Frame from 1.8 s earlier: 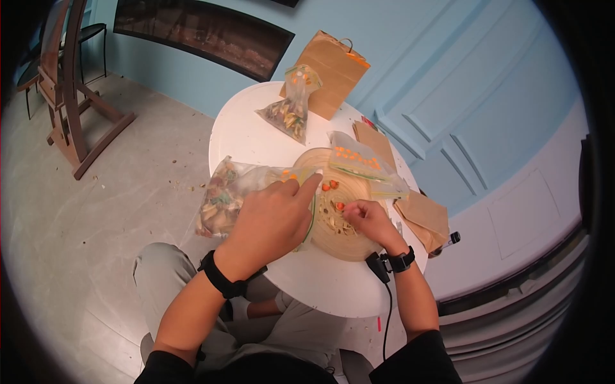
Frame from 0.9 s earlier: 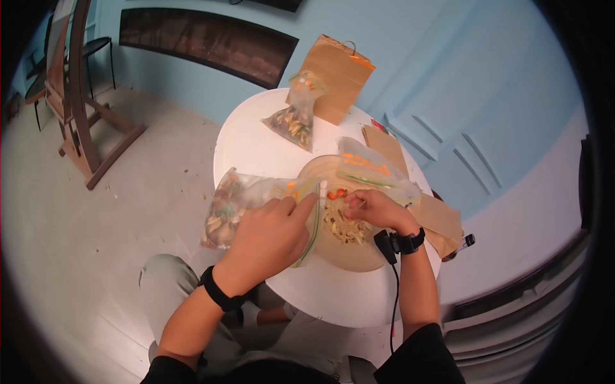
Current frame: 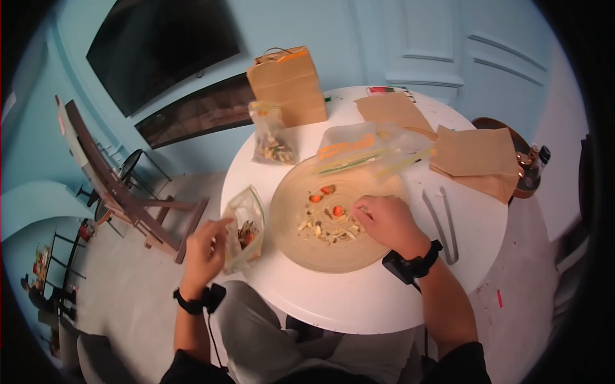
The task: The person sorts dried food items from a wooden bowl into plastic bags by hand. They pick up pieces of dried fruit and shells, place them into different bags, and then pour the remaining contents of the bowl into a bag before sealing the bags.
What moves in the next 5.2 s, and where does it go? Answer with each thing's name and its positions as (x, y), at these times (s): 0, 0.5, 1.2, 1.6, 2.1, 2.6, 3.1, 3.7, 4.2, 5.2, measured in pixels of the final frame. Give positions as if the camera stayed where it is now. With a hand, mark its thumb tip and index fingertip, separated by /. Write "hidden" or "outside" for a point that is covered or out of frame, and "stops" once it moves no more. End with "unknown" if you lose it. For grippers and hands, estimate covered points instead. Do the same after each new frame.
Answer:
open zip bag of brown dried pieces: (243, 230) (211, 182) (321, 102) (342, 128) stops
left hand: (219, 236)/(230, 219) (178, 165)/(187, 156) (293, 78)/(299, 75) (317, 107)/(315, 96) (304, 205)/(303, 197) (305, 208)/(302, 202) (297, 202)/(290, 192) (278, 178)/(271, 180) (360, 111)/(355, 109) (263, 130)/(261, 135)

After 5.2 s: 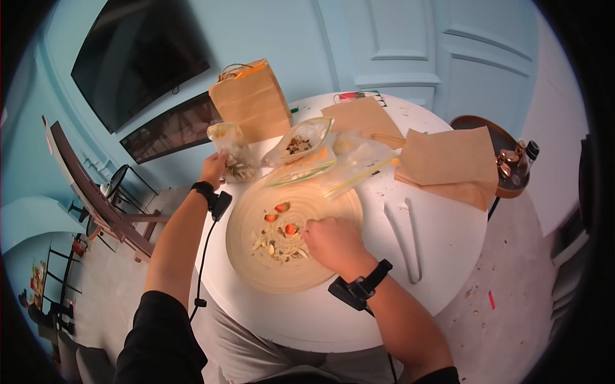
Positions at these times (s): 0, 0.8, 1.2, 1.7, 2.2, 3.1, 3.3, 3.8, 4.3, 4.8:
zip bag of mixed dried fruit with yellow slices: (234, 156) (219, 217) (247, 244) (250, 251) (220, 238) (225, 242) (221, 243) (176, 186) (216, 170) (209, 168)
left hand: (225, 149)/(226, 153) (200, 194)/(220, 197) (232, 212)/(247, 216) (233, 227)/(254, 229) (207, 259)/(211, 222) (210, 257)/(230, 215) (216, 260)/(230, 211) (190, 195)/(184, 168) (218, 177)/(209, 159) (216, 199)/(203, 181)
right hand: (315, 237)/(316, 239) (254, 280)/(267, 269) (253, 299)/(265, 286) (250, 300)/(268, 291) (257, 295)/(269, 285) (267, 276)/(272, 268) (269, 269)/(269, 252) (270, 267)/(269, 249) (275, 264)/(273, 248) (299, 238)/(300, 237)

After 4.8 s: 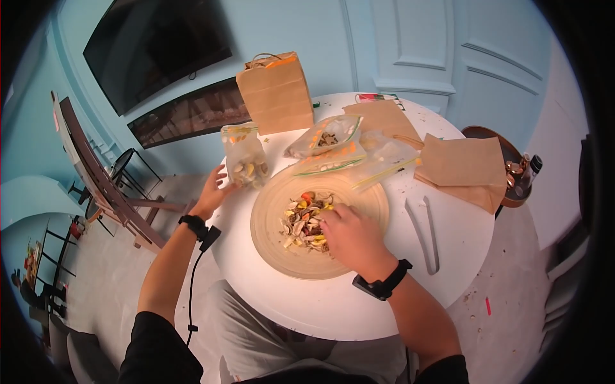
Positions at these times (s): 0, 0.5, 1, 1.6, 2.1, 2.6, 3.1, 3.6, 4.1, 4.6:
open zip bag of brown dried pieces: (326, 137) (326, 137) (332, 136) (298, 113) (222, 184) (228, 211) (244, 230) (235, 231) (229, 230) (222, 232)
left hand: (237, 185)/(223, 167) (237, 197)/(234, 185) (319, 141)/(303, 131) (276, 91)/(278, 100) (181, 157)/(193, 166) (196, 196)/(206, 203) (219, 234)/(220, 227) (212, 246)/(202, 236) (226, 253)/(220, 232) (225, 259)/(214, 233)
right hand: (331, 226)/(332, 225) (333, 218)/(335, 217) (328, 224)/(332, 219) (327, 225)/(330, 222) (323, 231)/(329, 223) (335, 220)/(336, 206) (338, 213)/(337, 204) (335, 205)/(336, 200) (335, 209)/(336, 206) (248, 233)/(245, 225)

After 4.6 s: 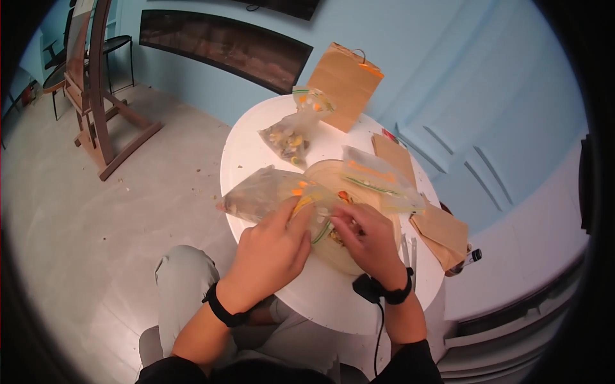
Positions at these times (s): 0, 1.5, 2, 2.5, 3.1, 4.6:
open zip bag of brown dried pieces: (274, 197) (292, 191) (309, 195) (323, 200) (320, 201) (327, 198)
left hand: (303, 236)/(308, 204) (309, 213)/(304, 178) (308, 213)/(311, 174) (313, 210)/(311, 170) (313, 216)/(317, 176) (319, 214)/(322, 173)
right hand: (344, 218)/(343, 209) (345, 220)/(341, 211) (349, 204)/(345, 198) (341, 228)/(336, 222) (361, 211)/(348, 202) (350, 205)/(342, 194)

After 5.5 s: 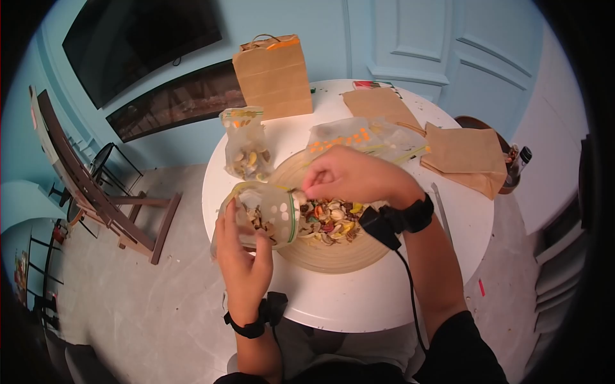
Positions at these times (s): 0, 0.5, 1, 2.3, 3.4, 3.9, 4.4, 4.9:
right hand: (312, 195)/(311, 194) (341, 198)/(345, 186) (328, 214)/(326, 202) (333, 202)/(331, 199) (307, 187)/(305, 187) (318, 211)/(311, 203) (318, 207)/(319, 194) (322, 209)/(318, 196)

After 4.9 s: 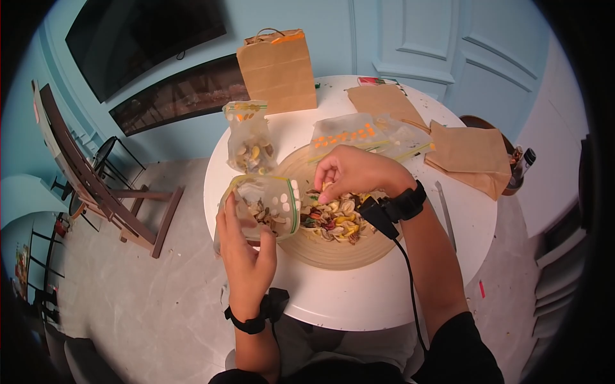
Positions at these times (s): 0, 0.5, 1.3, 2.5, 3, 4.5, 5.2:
open zip bag of brown dried pieces: (260, 208) (261, 208) (259, 208) (260, 207) (259, 208) (224, 221) (221, 222)
left hand: (261, 231)/(231, 189) (265, 229)/(233, 192) (258, 231)/(224, 191) (263, 230)/(228, 191) (265, 231)/(231, 192) (258, 230)/(226, 195) (251, 232)/(218, 197)
right hand: (325, 204)/(321, 191) (313, 203)/(309, 193) (318, 218)/(310, 210) (314, 232)/(310, 221) (303, 212)/(305, 206) (288, 193)/(284, 186) (337, 240)/(338, 227)

